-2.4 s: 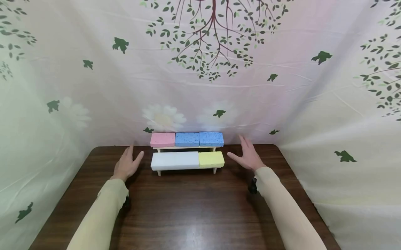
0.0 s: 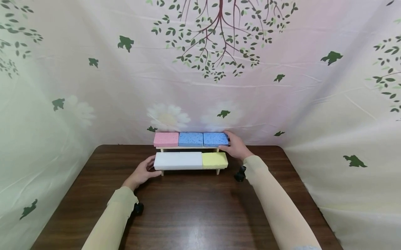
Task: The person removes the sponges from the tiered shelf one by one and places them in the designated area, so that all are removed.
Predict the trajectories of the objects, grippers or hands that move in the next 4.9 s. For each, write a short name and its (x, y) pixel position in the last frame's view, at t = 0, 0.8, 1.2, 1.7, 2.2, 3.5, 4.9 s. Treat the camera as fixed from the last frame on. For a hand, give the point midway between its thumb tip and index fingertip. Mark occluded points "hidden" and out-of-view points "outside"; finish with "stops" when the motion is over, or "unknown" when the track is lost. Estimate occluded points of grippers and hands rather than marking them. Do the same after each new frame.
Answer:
blue sponge: (216, 140) (225, 140) (233, 140) (241, 142) (242, 150) (240, 164) (239, 166)
right hand: (224, 138) (235, 139) (242, 140) (251, 143) (252, 151) (249, 165) (249, 167)

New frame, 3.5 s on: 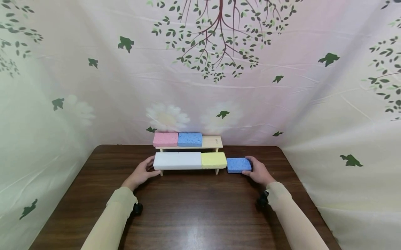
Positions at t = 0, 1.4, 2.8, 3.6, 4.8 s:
right hand: (248, 165) (248, 167) (234, 150) (216, 143) (201, 139)

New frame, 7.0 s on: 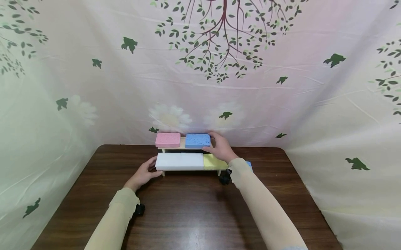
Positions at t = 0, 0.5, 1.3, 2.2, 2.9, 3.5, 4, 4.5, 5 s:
blue sponge: (198, 141) (204, 140) (215, 141) (228, 143) (238, 145) (249, 150) (259, 155) (265, 161) (267, 166)
right hand: (208, 140) (214, 140) (226, 142) (240, 145) (251, 147) (261, 150) (272, 156) (279, 162) (280, 168)

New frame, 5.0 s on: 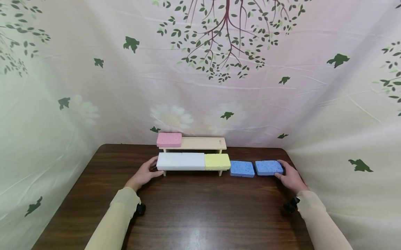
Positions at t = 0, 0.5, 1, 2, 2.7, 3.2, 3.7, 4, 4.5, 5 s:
right hand: (281, 168) (281, 172) (280, 172) (281, 170) (256, 156) (239, 147) (221, 142) (211, 141) (200, 141) (192, 140)

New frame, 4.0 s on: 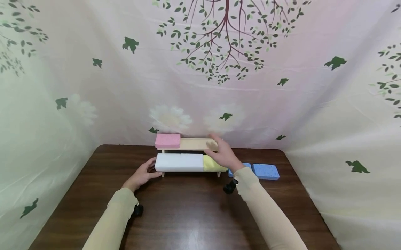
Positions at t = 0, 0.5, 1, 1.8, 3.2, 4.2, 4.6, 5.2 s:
pink sponge: (168, 141) (168, 141) (168, 141) (168, 141) (168, 140) (168, 141) (174, 141) (182, 143)
right hand: (210, 142) (199, 142) (190, 141) (181, 141) (176, 141) (177, 140) (183, 140) (190, 144)

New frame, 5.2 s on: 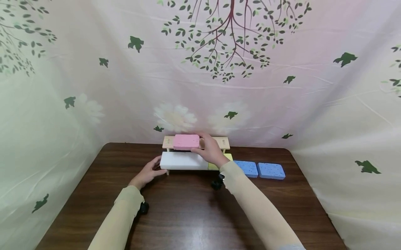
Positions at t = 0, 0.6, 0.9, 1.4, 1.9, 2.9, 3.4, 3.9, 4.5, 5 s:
pink sponge: (187, 142) (196, 145) (203, 146) (214, 148) (224, 152) (233, 163) (238, 170) (244, 179) (246, 185) (248, 186)
right hand: (195, 142) (206, 147) (213, 148) (225, 150) (236, 154) (245, 165) (250, 172) (256, 181) (258, 187) (260, 188)

